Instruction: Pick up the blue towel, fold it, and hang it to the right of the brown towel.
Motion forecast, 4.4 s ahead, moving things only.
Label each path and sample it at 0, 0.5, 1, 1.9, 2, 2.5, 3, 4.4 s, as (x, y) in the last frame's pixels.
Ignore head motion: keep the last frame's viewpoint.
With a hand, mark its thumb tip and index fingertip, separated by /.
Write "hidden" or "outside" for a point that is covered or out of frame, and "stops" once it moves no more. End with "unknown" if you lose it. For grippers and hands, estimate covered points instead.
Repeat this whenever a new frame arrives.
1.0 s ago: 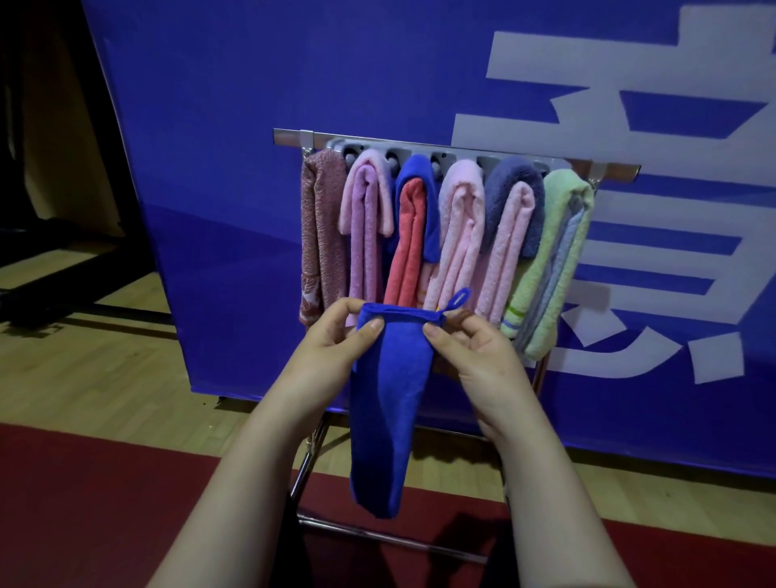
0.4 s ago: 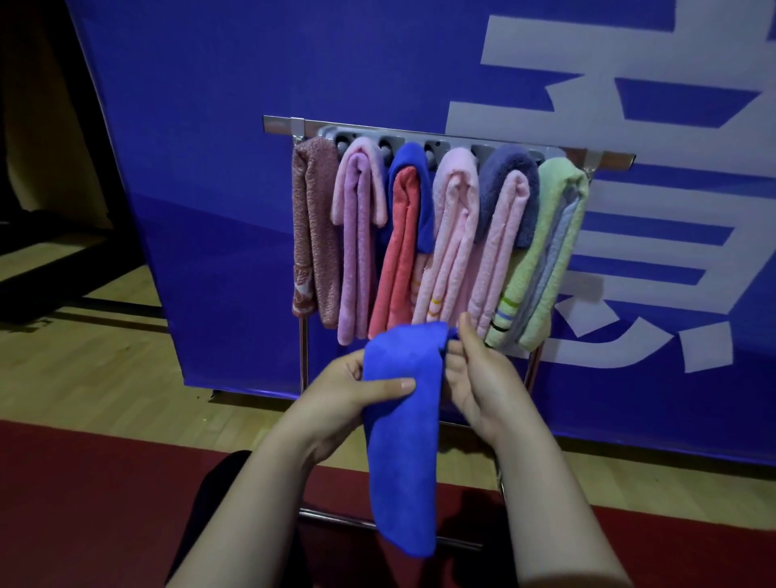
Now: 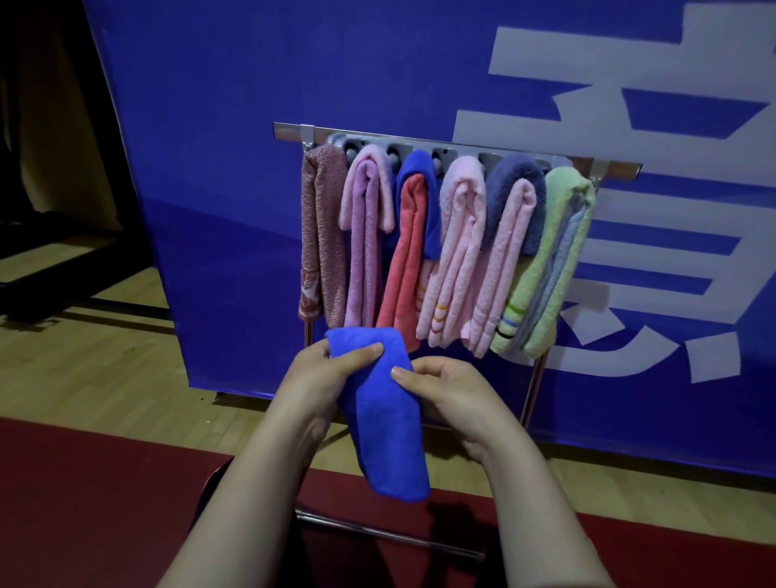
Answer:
small blue towel: (384, 406) (424, 391) (414, 393) (370, 299) (380, 300) (372, 302) (327, 234) (323, 150)
left hand: (381, 346)/(376, 343) (368, 318)/(397, 326) (398, 332)/(411, 337) (378, 303)/(354, 277) (380, 307)/(356, 280) (346, 297)/(349, 296) (305, 224)/(331, 244) (281, 158)/(316, 187)
right hand: (390, 371)/(389, 383) (442, 333)/(421, 335) (441, 343)/(445, 339) (346, 377)/(353, 331) (350, 344)/(355, 304) (388, 315)/(370, 316) (336, 243)/(325, 251) (334, 172)/(325, 194)

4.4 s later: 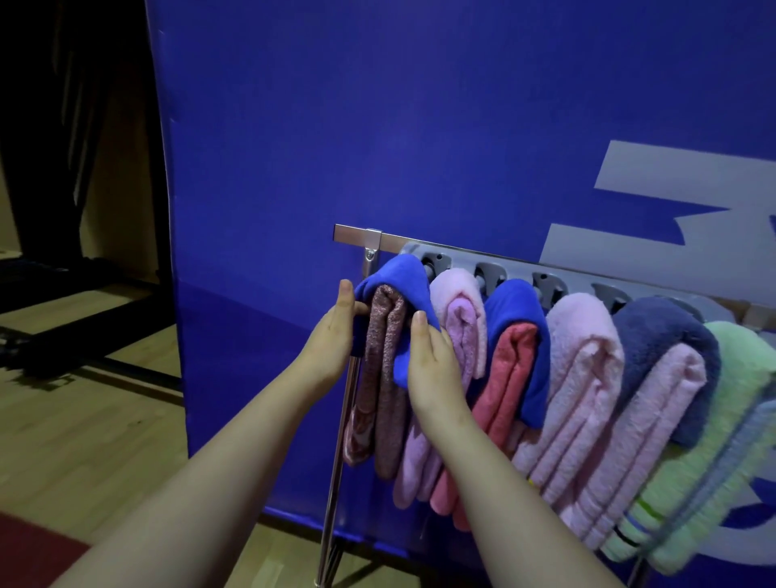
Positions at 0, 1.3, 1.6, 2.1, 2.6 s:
left hand: (347, 284)/(385, 317) (376, 313)/(417, 335) (377, 309)/(411, 322) (374, 319)/(402, 327) (383, 316)/(388, 355)
right hand: (416, 309)/(395, 325) (402, 324)/(388, 326) (406, 333)/(396, 330) (390, 333)/(399, 328) (441, 336)/(418, 345)

